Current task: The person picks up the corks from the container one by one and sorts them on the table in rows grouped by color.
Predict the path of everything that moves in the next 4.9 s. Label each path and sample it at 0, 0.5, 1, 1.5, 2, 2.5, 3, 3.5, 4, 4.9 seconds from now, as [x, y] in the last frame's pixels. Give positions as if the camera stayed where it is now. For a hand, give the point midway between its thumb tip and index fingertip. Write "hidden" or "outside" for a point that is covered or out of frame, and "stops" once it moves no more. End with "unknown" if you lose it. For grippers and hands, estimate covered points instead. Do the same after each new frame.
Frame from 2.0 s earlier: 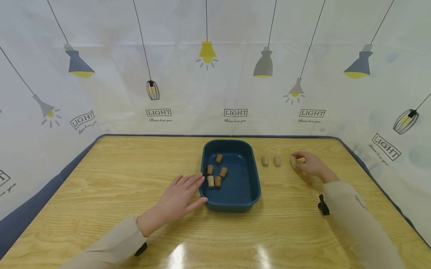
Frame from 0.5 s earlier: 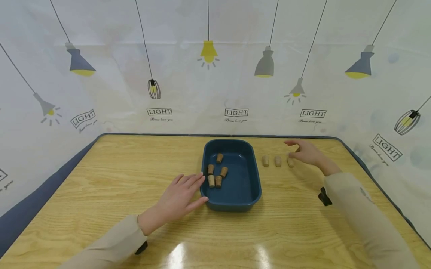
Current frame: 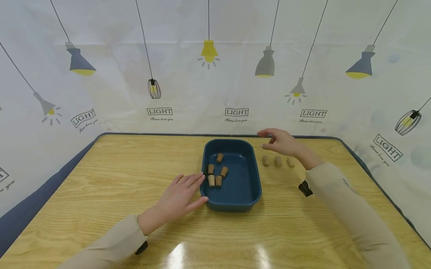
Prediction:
light beige cork: [211, 180] [211, 180] [211, 180] [211, 180] [211, 180] [211, 180] [212, 180] [212, 175] [215, 160] [248, 155]
right hand: [257, 140] [231, 145] [215, 158] [214, 170] [215, 176] [214, 178] [212, 180] [213, 172] [215, 160] [246, 153]

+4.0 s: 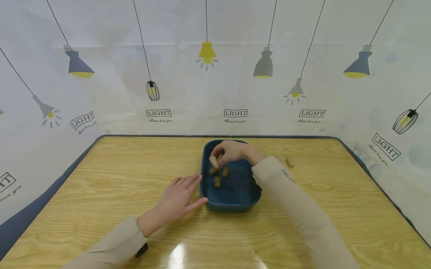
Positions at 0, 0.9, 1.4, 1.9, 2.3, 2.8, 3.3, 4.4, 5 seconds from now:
light beige cork: [214, 161] [247, 155] [268, 157] [287, 161] [299, 165] [308, 167] [306, 164] [302, 162] [301, 162]
right hand: [215, 160] [245, 154] [265, 155] [284, 159] [294, 162] [302, 164] [301, 160] [297, 159] [299, 155]

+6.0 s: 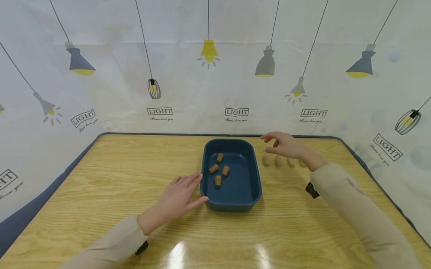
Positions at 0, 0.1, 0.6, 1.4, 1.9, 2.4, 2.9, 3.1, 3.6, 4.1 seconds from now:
dark brown cork: [220, 158] [220, 158] [220, 158] [220, 158] [220, 158] [220, 158] [220, 157] [220, 157] [220, 149] [227, 148]
right hand: [261, 144] [257, 144] [239, 140] [216, 142] [218, 150] [219, 155] [220, 157] [220, 157] [219, 150] [226, 148]

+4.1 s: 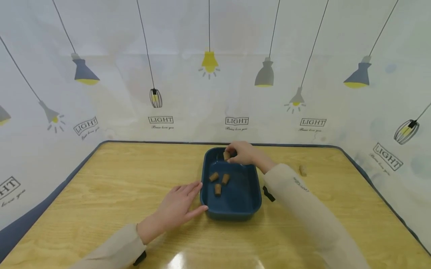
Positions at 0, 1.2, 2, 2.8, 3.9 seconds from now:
dark brown cork: [227, 155] [260, 167] [270, 183] stops
right hand: [226, 155] [259, 165] [268, 180] [267, 182] [263, 165]

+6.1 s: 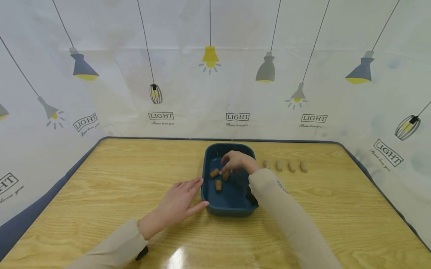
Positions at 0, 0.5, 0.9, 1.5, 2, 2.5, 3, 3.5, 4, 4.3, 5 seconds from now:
dark brown cork: [226, 176] [226, 175] [225, 174] [220, 163] [230, 157] [244, 159] [258, 164] [273, 171] [284, 177] [286, 182] [283, 181]
right hand: [221, 166] [223, 173] [225, 172] [220, 163] [228, 157] [242, 159] [256, 164] [269, 169] [280, 175] [282, 179] [279, 179]

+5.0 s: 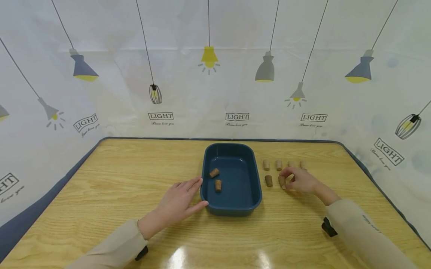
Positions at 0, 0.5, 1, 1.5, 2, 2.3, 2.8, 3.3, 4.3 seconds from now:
right hand: [279, 178] [279, 178] [277, 166] [253, 148] [227, 147] [219, 148] [213, 156] [214, 164] [212, 171]

